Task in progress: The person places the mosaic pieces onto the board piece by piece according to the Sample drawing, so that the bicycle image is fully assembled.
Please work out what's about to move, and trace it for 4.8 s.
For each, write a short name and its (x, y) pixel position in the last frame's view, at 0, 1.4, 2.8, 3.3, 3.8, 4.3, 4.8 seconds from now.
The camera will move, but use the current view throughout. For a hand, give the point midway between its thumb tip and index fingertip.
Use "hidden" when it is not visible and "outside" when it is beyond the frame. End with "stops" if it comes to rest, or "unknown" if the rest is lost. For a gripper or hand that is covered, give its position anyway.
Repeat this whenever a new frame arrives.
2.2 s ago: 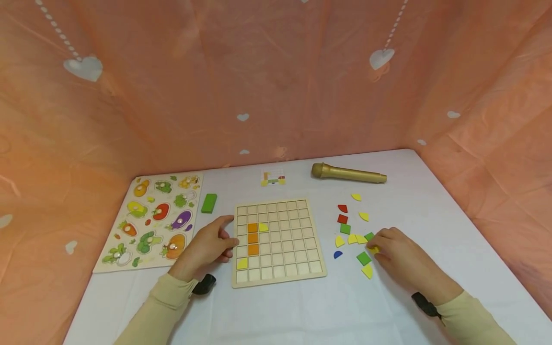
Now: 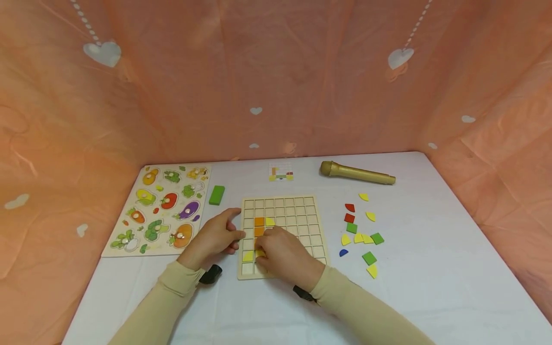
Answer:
yellow quarter-circle mosaic piece: (371, 217) (371, 217) (371, 217) (371, 215) (371, 215) (340, 220) (274, 245)
right hand: (256, 256) (257, 255) (363, 216) (367, 218) (367, 218) (339, 224) (271, 249)

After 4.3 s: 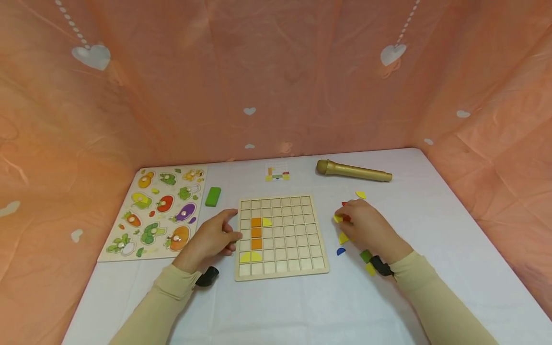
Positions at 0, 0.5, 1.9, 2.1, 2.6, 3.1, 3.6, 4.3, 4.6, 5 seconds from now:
yellow quarter-circle mosaic piece: (337, 218) (271, 245) (246, 268) stops
yellow quarter-circle mosaic piece: (370, 269) (370, 269) (370, 269) (370, 269) (370, 269) (370, 269) (370, 269) (361, 265) stops
right hand: (336, 223) (268, 249) (245, 270) (246, 270) (255, 266) (320, 255) (365, 259) (357, 268) (353, 266) (354, 264)

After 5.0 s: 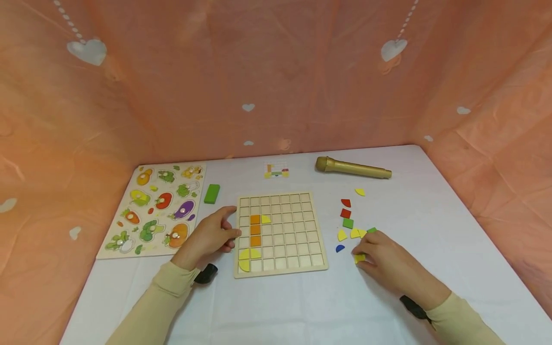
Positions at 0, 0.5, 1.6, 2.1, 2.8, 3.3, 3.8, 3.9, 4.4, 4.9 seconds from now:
yellow quarter-circle mosaic piece: (359, 258) (321, 251) (256, 262) stops
right hand: (353, 261) (315, 254) (251, 266) (252, 265) (252, 263) (260, 260) (347, 249) (356, 249) (360, 251) (355, 251)

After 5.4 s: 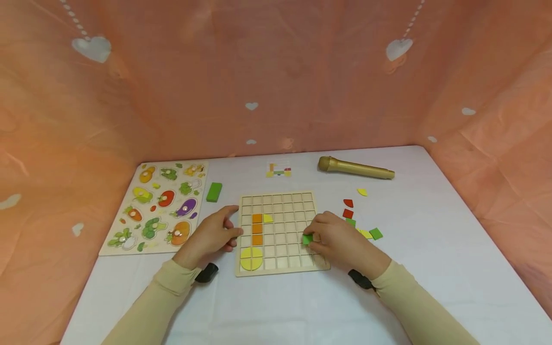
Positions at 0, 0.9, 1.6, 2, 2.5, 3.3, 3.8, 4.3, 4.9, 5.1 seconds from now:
green square mosaic piece: (308, 240) (270, 250) stops
right hand: (305, 244) (266, 252) (266, 253) (266, 252) (266, 252) (343, 241) (372, 236) stops

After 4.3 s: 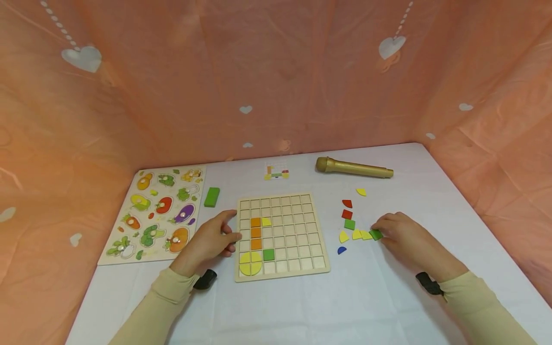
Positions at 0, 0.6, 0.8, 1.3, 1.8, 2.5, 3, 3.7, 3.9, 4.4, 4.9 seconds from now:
green square mosaic piece: (376, 234) (376, 235) (377, 235) (363, 229) (304, 239) (281, 253) stops
right hand: (374, 236) (373, 236) (375, 237) (361, 230) (305, 240) (281, 253) (279, 255) (278, 254) (279, 255) (279, 255) (321, 237)

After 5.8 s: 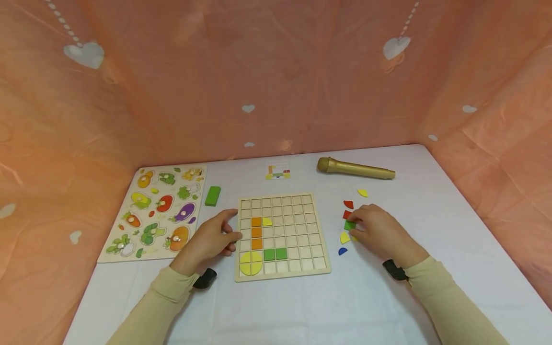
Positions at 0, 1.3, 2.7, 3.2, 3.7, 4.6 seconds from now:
green square mosaic piece: (350, 225) (294, 249) stops
right hand: (347, 229) (292, 252) (291, 253) (291, 254) (293, 248) (349, 202)

